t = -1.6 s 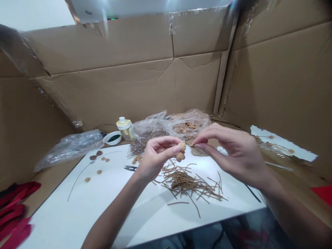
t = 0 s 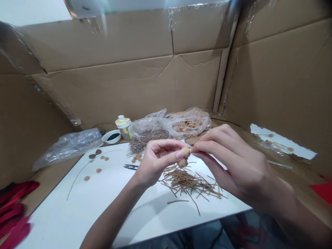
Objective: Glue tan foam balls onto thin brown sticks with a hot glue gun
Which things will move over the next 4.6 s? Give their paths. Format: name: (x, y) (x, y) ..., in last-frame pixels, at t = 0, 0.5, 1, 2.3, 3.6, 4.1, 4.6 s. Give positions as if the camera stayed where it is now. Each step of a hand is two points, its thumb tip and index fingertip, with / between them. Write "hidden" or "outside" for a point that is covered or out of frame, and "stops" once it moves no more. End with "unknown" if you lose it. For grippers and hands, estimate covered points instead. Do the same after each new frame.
tan foam ball: (186, 152) (186, 154) (182, 148) (199, 119) (221, 123) (219, 121) (232, 127)
tan foam ball: (182, 163) (183, 164) (178, 159) (185, 154) stops
thin brown stick: (191, 149) (193, 148) (195, 148) (200, 141) (211, 145) (210, 143) (212, 145)
right hand: (201, 155)/(194, 157) (201, 155)/(191, 154) (201, 152)/(194, 151) (193, 153)/(191, 157) (195, 155)/(193, 155) (196, 154)/(193, 157) (193, 154)/(192, 155)

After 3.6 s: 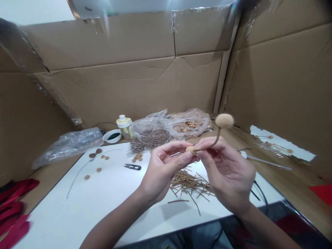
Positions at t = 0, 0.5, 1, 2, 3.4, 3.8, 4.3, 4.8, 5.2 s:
tan foam ball: (225, 121) (222, 120) (235, 125) (230, 121) (230, 190) (220, 198) (222, 197) (245, 158) (206, 150)
tan foam ball: (190, 151) (191, 153) (190, 152) (187, 149) (185, 150) (184, 153) (186, 151) (188, 150) (176, 157)
thin brown stick: (214, 142) (214, 140) (216, 143) (212, 143) (210, 158) (206, 163) (207, 165) (216, 146) (191, 153)
left hand: (195, 154)/(194, 148) (192, 154)/(195, 149) (192, 153)/(191, 144) (190, 152)/(193, 144) (187, 155)/(194, 150) (185, 156)/(191, 152) (184, 155)/(188, 157) (189, 156)/(192, 145) (188, 155)/(191, 147)
right hand: (199, 153)/(197, 152) (199, 151)/(198, 154) (197, 151)/(197, 152) (196, 151)/(193, 150) (195, 153)/(192, 152) (194, 157)/(190, 152) (192, 158)/(189, 155) (200, 148)/(200, 147) (177, 165)/(178, 164)

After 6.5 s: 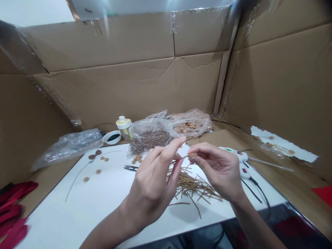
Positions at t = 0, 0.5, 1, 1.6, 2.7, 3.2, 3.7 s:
white hot glue gun: (240, 158) (240, 158) (240, 158) (240, 158) (240, 158) (240, 158) (256, 150)
tan foam ball: (192, 156) (198, 151) hidden hidden hidden hidden hidden
left hand: (177, 165)/(185, 140) (185, 164)/(182, 133) (182, 149)/(178, 130) (163, 137)/(162, 138) (172, 153)/(173, 151) (174, 147)/(172, 148) (169, 138)/(168, 138)
right hand: (191, 159)/(188, 157) (197, 153)/(196, 150) (260, 155)/(256, 150) (179, 166)/(180, 164) (240, 172)/(245, 170) (234, 164)/(240, 166) (251, 168)/(254, 162)

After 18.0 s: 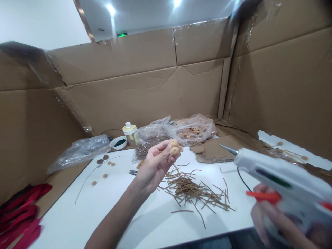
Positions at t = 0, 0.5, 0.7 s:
white hot glue gun: (283, 183) (234, 156) (233, 158)
left hand: (176, 151)/(175, 144) (173, 144)/(171, 142) (174, 146)/(173, 143)
right hand: (254, 193)/(257, 209) (228, 157)/(242, 165) (232, 160)/(240, 163)

